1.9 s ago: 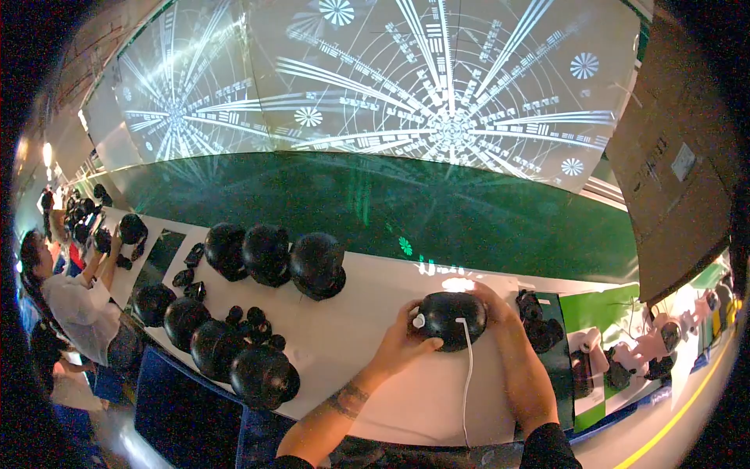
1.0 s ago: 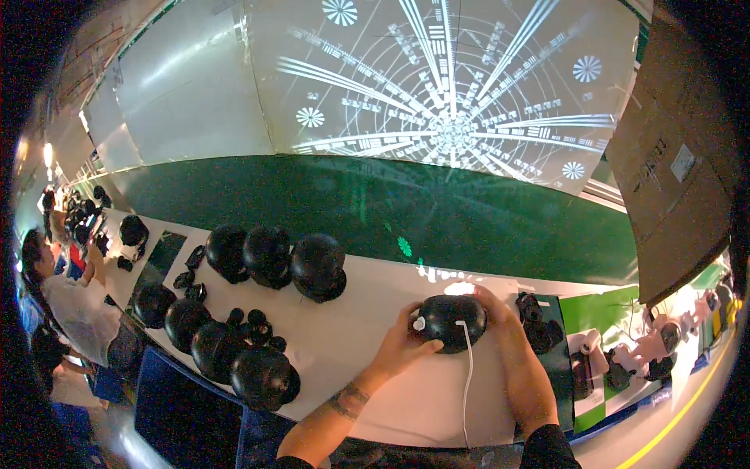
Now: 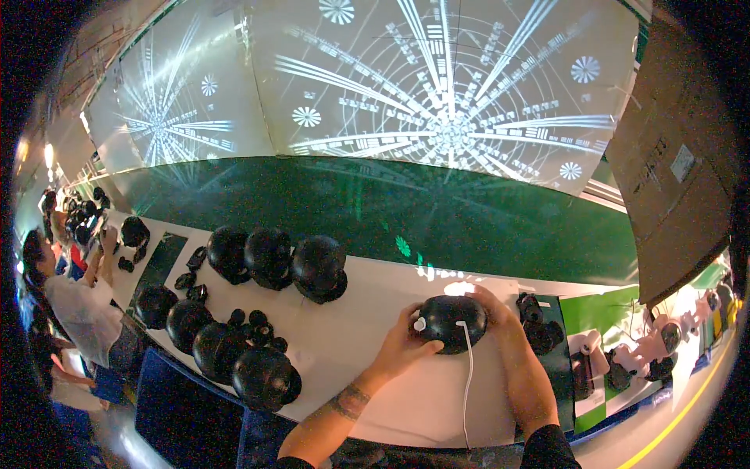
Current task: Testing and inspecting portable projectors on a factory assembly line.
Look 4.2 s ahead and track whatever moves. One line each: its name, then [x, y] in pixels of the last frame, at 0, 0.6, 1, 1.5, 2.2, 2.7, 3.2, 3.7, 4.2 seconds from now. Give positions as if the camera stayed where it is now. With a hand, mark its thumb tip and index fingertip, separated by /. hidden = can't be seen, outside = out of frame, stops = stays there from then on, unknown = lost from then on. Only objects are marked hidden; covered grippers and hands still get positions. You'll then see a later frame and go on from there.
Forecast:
black round projector: [451, 325] [454, 322] [454, 325] [455, 328] [451, 328] [444, 328] [435, 325] [119, 366] [116, 298]
white power cable: [469, 383] [469, 383] [469, 385] [474, 387] [470, 384] [463, 385] [499, 358] [500, 412] [480, 411]
white test slide tray with black disc: [420, 325] [420, 322] [425, 325] [426, 324] [372, 338] stops
left hand: [441, 343]/[426, 305] [437, 344]/[420, 301] [455, 359]/[427, 297] [424, 326]/[425, 330] [352, 345]/[343, 332] [464, 343]/[431, 302] [452, 346]/[419, 302] [136, 385]/[95, 356] [122, 289]/[100, 292]
right hand: [467, 295]/[450, 291] [469, 283]/[463, 279] [461, 338]/[459, 317] [461, 330]/[465, 320] [457, 327]/[464, 318] [455, 325]/[459, 319] [484, 320]/[481, 307] [481, 378]/[480, 371] [465, 391]/[466, 382]

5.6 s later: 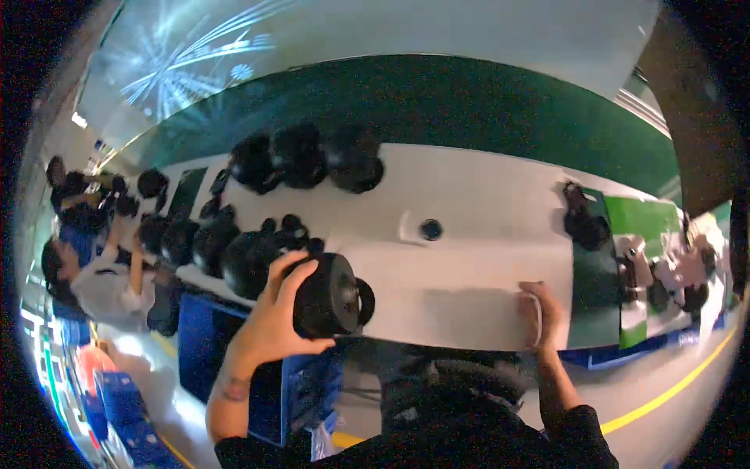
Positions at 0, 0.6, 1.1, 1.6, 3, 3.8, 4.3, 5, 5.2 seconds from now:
black round projector: [328, 295] [501, 257] [501, 259] [500, 261] [496, 256] [486, 249] [481, 256] [469, 252] [462, 249]
white power cable: [539, 322] [594, 308] [557, 295] [538, 294] [522, 303] stops
white test slide tray with black disc: [422, 229] [422, 229] [422, 229] [422, 229] [436, 261] hidden hidden hidden hidden
left hand: [331, 341]/[318, 263] [505, 303]/[484, 233] [509, 300]/[476, 229] [508, 298]/[475, 229] [438, 278]/[441, 253] [486, 258]/[467, 222] [474, 260]/[469, 234] [464, 254]/[459, 229] [452, 249]/[448, 221]
right hand: [522, 300]/[520, 290] [564, 263]/[557, 251] [521, 269]/[530, 256] [518, 265]/[524, 254] [503, 297]/[531, 231] [500, 280]/[525, 225] [509, 219]/[488, 210] [491, 217]/[473, 207] [483, 210]/[466, 201]

